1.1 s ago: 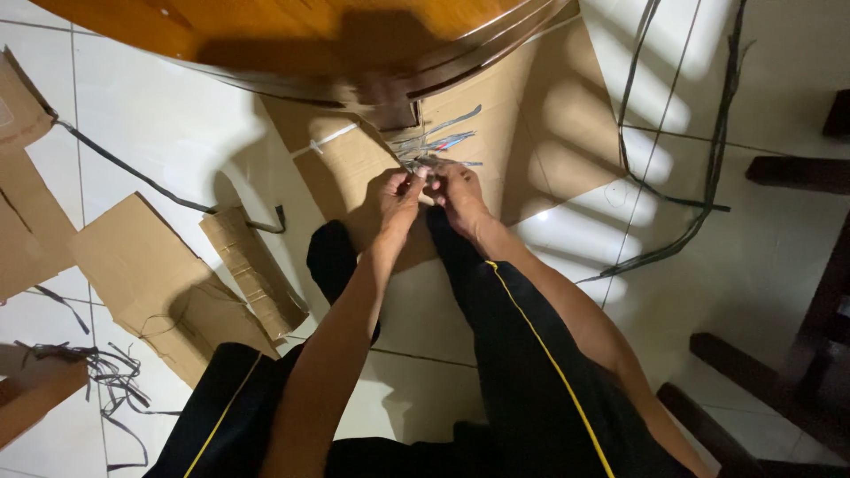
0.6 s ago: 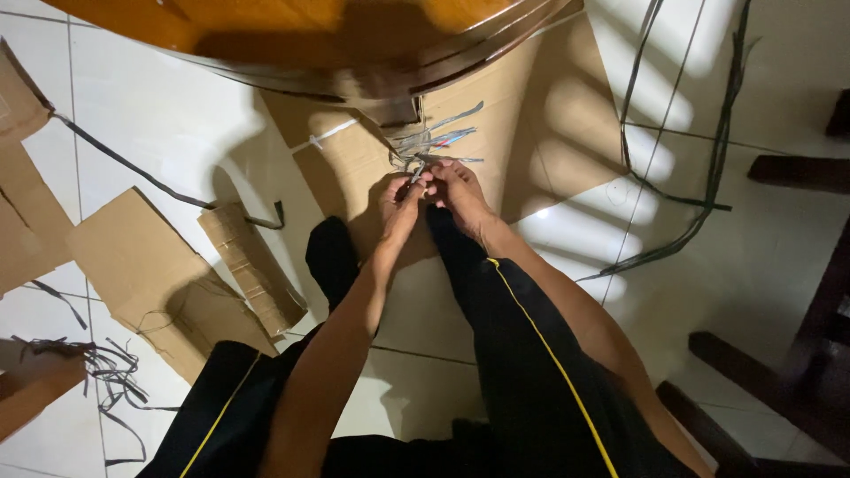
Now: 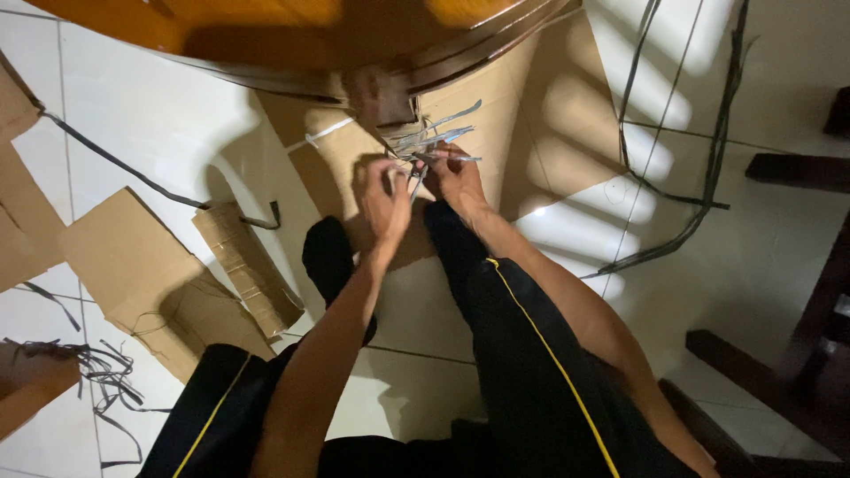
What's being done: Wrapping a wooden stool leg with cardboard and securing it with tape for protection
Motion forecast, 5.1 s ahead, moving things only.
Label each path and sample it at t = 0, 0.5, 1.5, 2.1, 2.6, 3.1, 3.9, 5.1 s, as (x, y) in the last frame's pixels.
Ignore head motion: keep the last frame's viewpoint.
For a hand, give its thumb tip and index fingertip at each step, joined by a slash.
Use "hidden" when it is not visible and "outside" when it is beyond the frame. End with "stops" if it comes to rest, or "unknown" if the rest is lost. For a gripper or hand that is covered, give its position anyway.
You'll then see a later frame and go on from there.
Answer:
gray plastic tying string: (420, 161) (411, 152) (374, 145) (359, 148) (381, 150) (405, 164) (411, 155) (415, 157)
left hand: (404, 173)/(398, 167) (380, 151)/(373, 149) (352, 156)/(344, 152) (356, 159)/(342, 150) (368, 156)/(365, 159) (400, 164)/(396, 159) (406, 164)/(405, 156) (406, 170)/(411, 183)
right hand: (431, 160)/(428, 164) (431, 135)/(428, 138) (399, 146)/(392, 135) (375, 159)/(380, 164) (406, 164)/(401, 166) (416, 190)/(414, 184) (419, 160)/(418, 161) (417, 163)/(416, 167)

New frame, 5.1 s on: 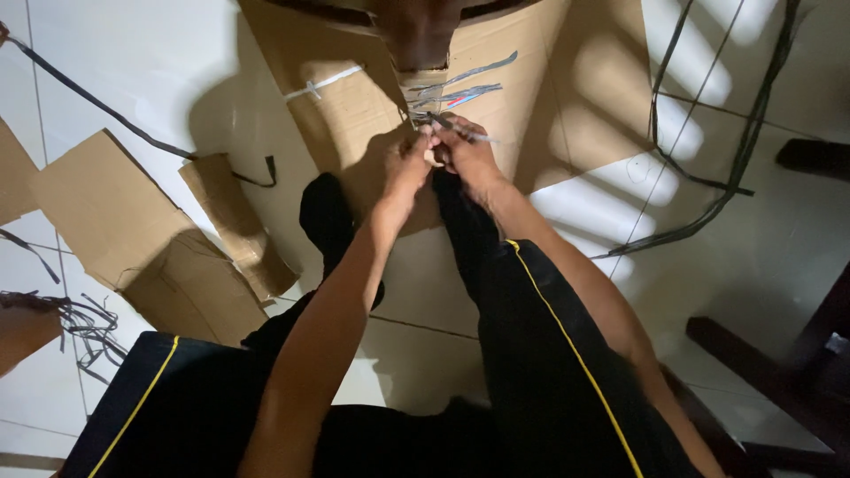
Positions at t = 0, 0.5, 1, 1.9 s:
left hand: (424, 135)/(427, 149) (418, 132)/(419, 126) (414, 131)/(414, 127) (423, 128)/(431, 134)
right hand: (437, 127)/(435, 131) (476, 87)/(467, 86) (439, 120)/(440, 115) (440, 141)/(435, 147)

